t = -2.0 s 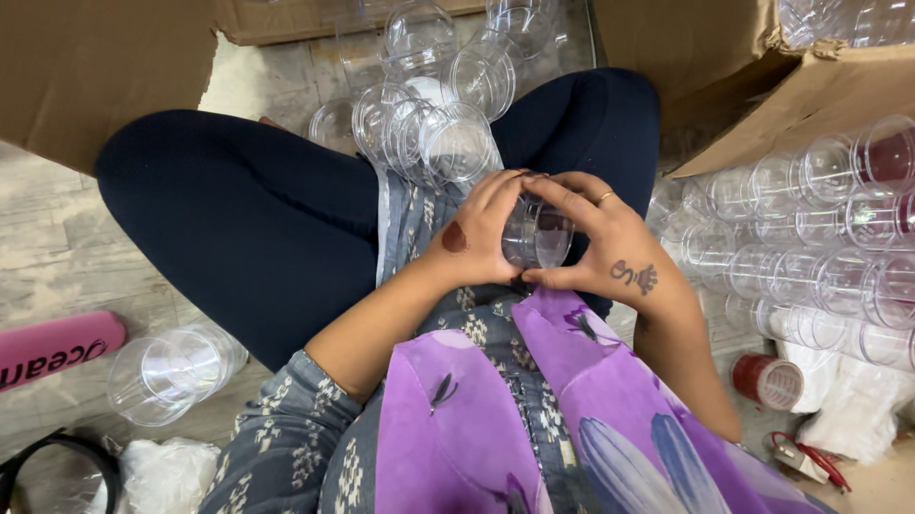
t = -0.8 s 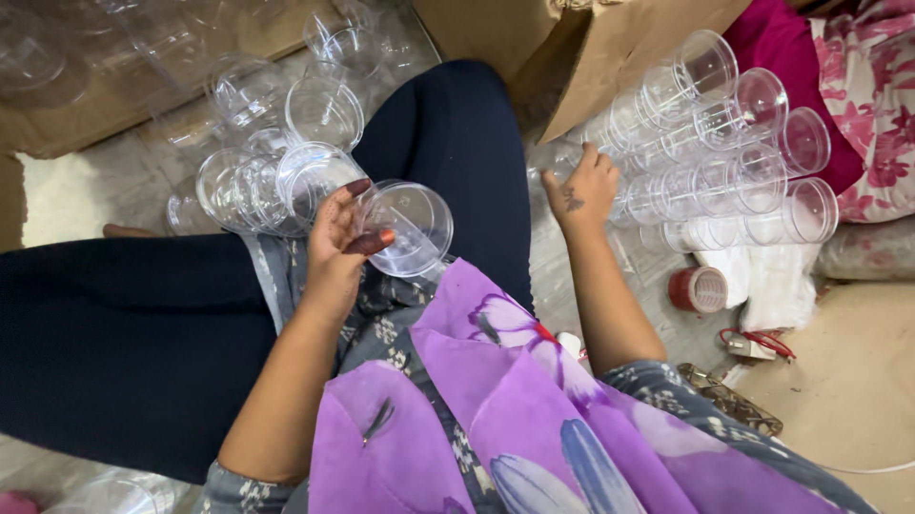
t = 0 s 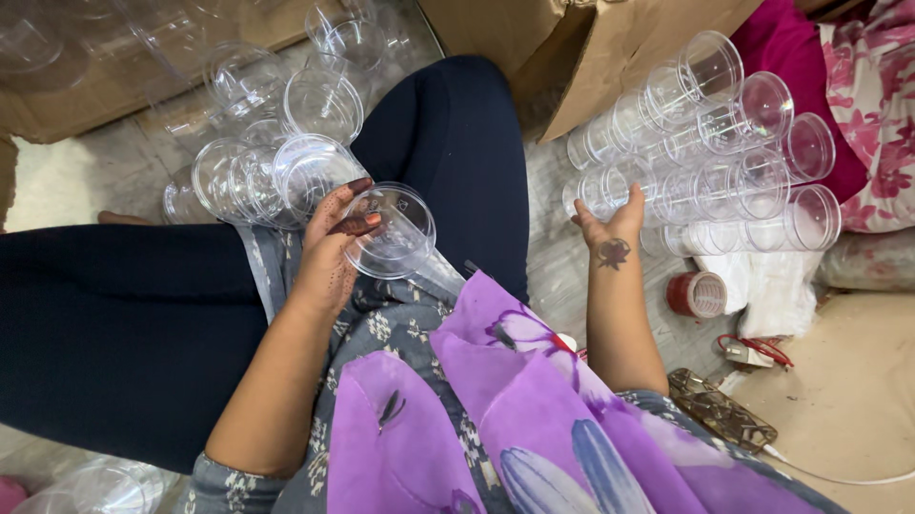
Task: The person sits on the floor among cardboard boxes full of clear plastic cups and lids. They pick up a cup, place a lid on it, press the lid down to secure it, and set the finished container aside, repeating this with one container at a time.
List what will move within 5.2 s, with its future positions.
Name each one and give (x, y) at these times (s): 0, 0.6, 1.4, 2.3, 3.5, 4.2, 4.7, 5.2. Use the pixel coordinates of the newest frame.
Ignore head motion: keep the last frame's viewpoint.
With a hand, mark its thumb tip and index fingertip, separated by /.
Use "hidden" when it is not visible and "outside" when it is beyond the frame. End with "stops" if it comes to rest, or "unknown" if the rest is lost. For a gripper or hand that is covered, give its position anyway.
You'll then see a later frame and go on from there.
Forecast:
clear plastic cup with lid: (386, 231) (387, 232) (381, 234) (571, 138) hidden hidden hidden hidden
clear plastic cup: hidden hidden hidden hidden hidden (144, 43) (230, 106) (262, 127)
clear round lid: hidden hidden hidden hidden (320, 162) (332, 105) (344, 104) (350, 109)
left hand: (365, 226)/(363, 184) (367, 225)/(366, 184) (363, 228)/(365, 186) (375, 230)/(369, 186) (213, 184)/(142, 109) (202, 133)/(99, 47) (209, 140)/(216, 68) (241, 127)/(237, 65)
right hand: (640, 179)/(620, 200) (648, 180)/(616, 214) (664, 157)/(637, 181) (528, 178)/(603, 139) (320, 206)/(312, 113) (338, 169)/(347, 79) (353, 156)/(362, 43) (347, 163)/(362, 45)

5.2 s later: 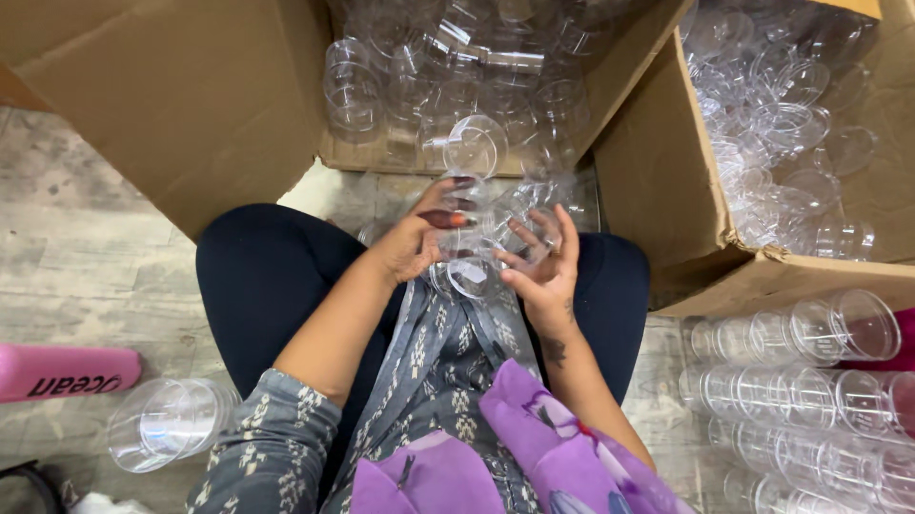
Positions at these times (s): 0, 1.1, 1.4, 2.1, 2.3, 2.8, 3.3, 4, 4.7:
clear plastic cup: (460, 226) (484, 249) (489, 249) (483, 265) (480, 267) (625, 270) (826, 397) (814, 389) hidden
clear round lid: (526, 243) (515, 254) (519, 254) (502, 269) (498, 269) (648, 282) (841, 396) (833, 391) hidden
left hand: (451, 221)/(469, 184) (486, 294)/(492, 209) (496, 280)/(493, 212) (476, 299)/(490, 228) (474, 302)/(487, 229) (406, 189)/(391, 151) (364, 158)/(323, 115) (386, 212)/(345, 161) (403, 210)/(415, 188)
right hand: (503, 276)/(556, 208) (501, 280)/(522, 219) (494, 293)/(528, 215) (482, 305)/(499, 232) (482, 305)/(497, 232) (604, 310)/(680, 267) (789, 374)/(846, 386) (781, 379)/(861, 394) (457, 300)/(465, 230)

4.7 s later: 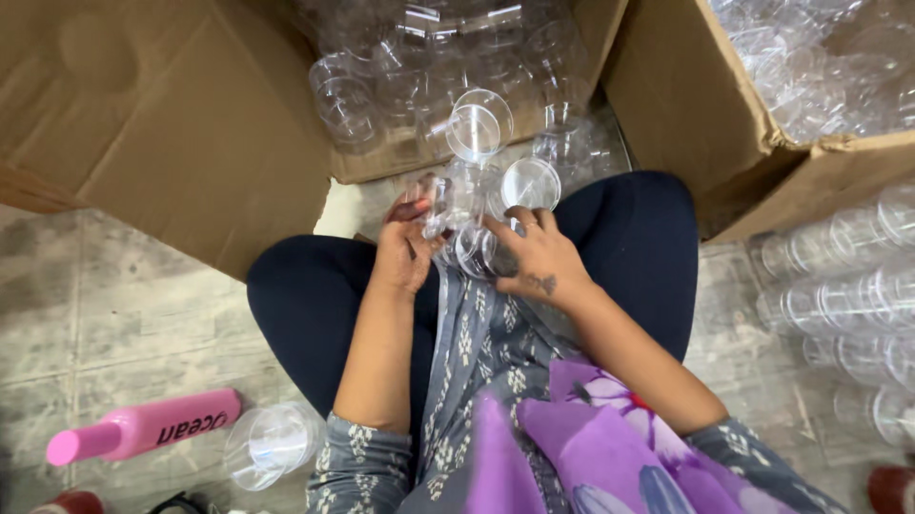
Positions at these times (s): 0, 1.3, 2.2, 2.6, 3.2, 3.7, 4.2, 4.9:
clear plastic cup: (440, 203) (502, 225) (496, 230) (676, 236) (785, 384) (812, 403) stops
clear round lid: (486, 250) (531, 218) (524, 229) (695, 246) (800, 388) (829, 406) stops
left hand: (420, 208)/(428, 182) (515, 241)/(501, 179) (519, 260)/(502, 193) (480, 212)/(474, 186) (479, 228)/(472, 207) (472, 232)/(469, 211) (474, 228)/(477, 212) (471, 170)/(457, 143)
right hand: (496, 282)/(485, 211) (533, 252)/(565, 164) (519, 276)/(523, 194) (664, 287)/(735, 230) (752, 404)/(819, 394) (775, 411)/(863, 397) (584, 184)/(617, 152) (657, 228)/(674, 207)

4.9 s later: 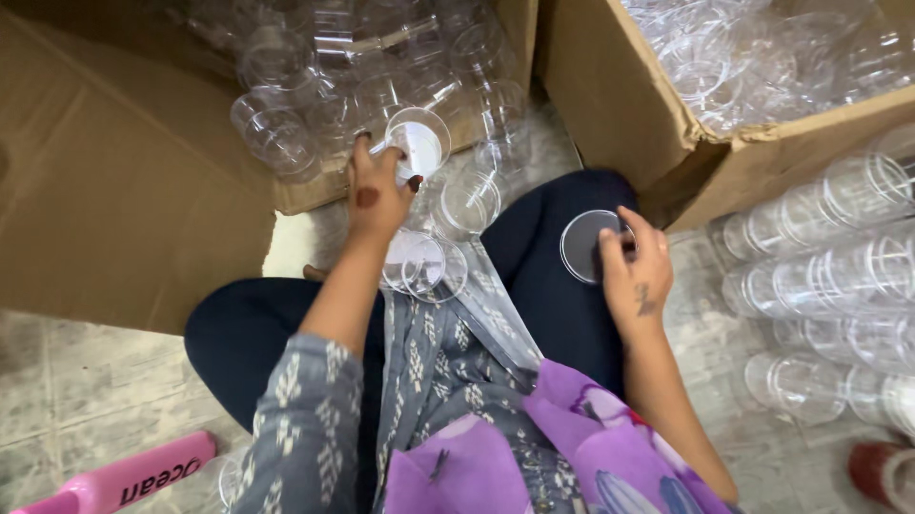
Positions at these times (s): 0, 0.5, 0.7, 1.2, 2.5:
clear plastic cup: (389, 157) (429, 249) (469, 294) (477, 291) (478, 287)
clear round lid: (595, 247) (572, 246) (506, 290) (516, 288) (517, 281)
left hand: (419, 185)/(400, 160) (447, 282)/(427, 205) (464, 336)/(474, 233) (496, 324)/(495, 228) (509, 318)/(489, 237)
right hand: (602, 230)/(619, 204) (544, 301)/(576, 214) (516, 348)/(524, 240) (509, 354)/(514, 234) (505, 343)/(518, 238)

